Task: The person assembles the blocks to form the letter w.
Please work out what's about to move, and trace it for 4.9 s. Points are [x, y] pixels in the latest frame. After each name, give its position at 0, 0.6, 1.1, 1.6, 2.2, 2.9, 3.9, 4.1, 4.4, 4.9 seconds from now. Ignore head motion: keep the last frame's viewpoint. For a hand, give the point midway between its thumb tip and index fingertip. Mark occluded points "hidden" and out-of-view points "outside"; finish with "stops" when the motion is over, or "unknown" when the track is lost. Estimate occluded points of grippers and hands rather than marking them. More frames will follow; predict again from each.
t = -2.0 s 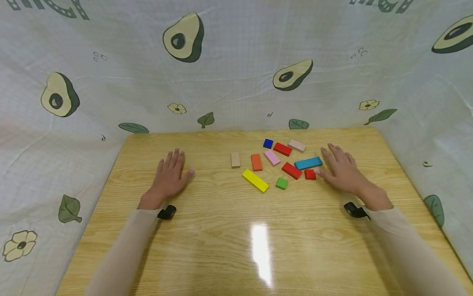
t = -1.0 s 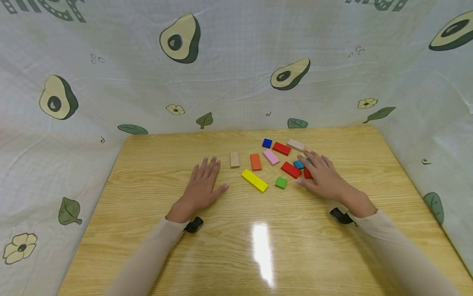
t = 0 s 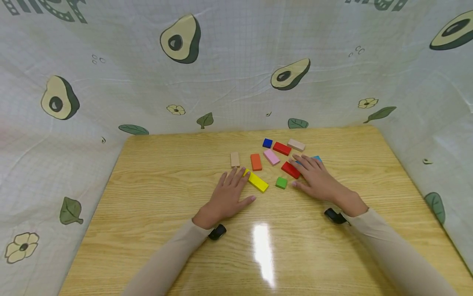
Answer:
long yellow block: [256, 181] [254, 183] [253, 183] [252, 184] [247, 186] [211, 184] [193, 187] stops

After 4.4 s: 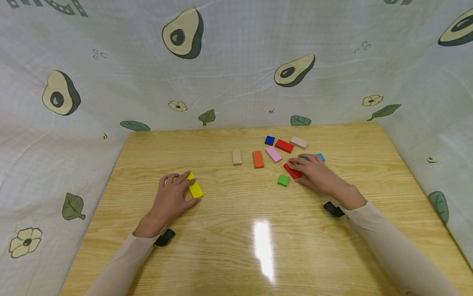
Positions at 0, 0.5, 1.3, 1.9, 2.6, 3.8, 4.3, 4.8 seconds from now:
red rectangular block: [293, 171] [293, 171] [287, 166] [252, 167] [214, 167] [189, 163] [187, 166] [184, 167]
right hand: [295, 173] [295, 173] [289, 169] [251, 170] [211, 168] [185, 164] [183, 165] [181, 167]

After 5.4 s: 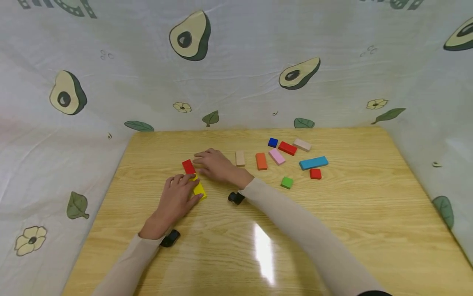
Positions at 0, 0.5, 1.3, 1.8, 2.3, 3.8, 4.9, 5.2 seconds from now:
green square block: [287, 183] [287, 183] [287, 183] [287, 183] [287, 183] hidden [286, 182] [276, 186]
left hand: [199, 191] [193, 182] stops
right hand: [194, 167] [219, 169] [259, 162] [265, 161] [264, 162] [272, 171] [287, 185] [278, 189]

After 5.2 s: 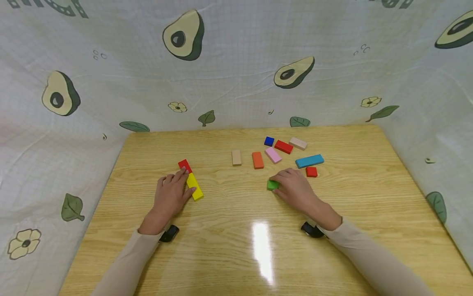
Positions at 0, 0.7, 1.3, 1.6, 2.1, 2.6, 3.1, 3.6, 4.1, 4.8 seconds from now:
green square block: [273, 185] [232, 195] [214, 198] [212, 198] stops
right hand: [274, 188] [231, 198] [213, 199] [210, 199] [208, 199] [207, 200] [215, 191] [240, 172] [256, 163] [256, 165]

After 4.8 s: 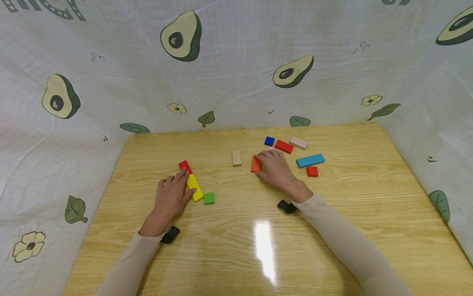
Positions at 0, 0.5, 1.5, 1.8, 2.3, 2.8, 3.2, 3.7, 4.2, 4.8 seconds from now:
orange rectangular block: [256, 164] [245, 173] [222, 184] stops
plain wooden block: [236, 158] [236, 158] [236, 158] [236, 158] [236, 158] [236, 158] [236, 158] [236, 158] [236, 159] [228, 162]
right hand: [256, 165] [244, 174] [220, 186] [218, 186] [218, 186] [226, 176] [237, 162] [237, 159] [234, 160] [224, 164]

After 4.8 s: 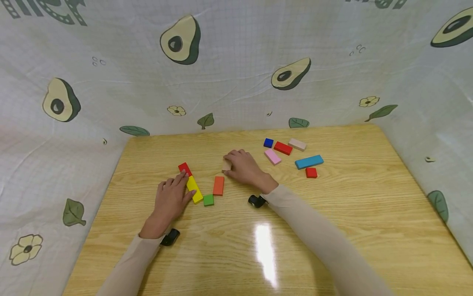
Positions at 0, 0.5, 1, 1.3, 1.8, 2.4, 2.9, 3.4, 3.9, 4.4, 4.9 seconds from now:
small red square block: [311, 173] [311, 173] [311, 173] [311, 173] [311, 173] [311, 173] [311, 173] [311, 173] [312, 173] [310, 175] [292, 172]
left hand: [190, 185] [190, 185] [190, 186] [190, 185] [190, 185] [198, 183] [218, 181] stops
right hand: [224, 166] [219, 166] [218, 166] [218, 167] [221, 166] [255, 161] [289, 163] [312, 172] [316, 176] [313, 177] [294, 173]

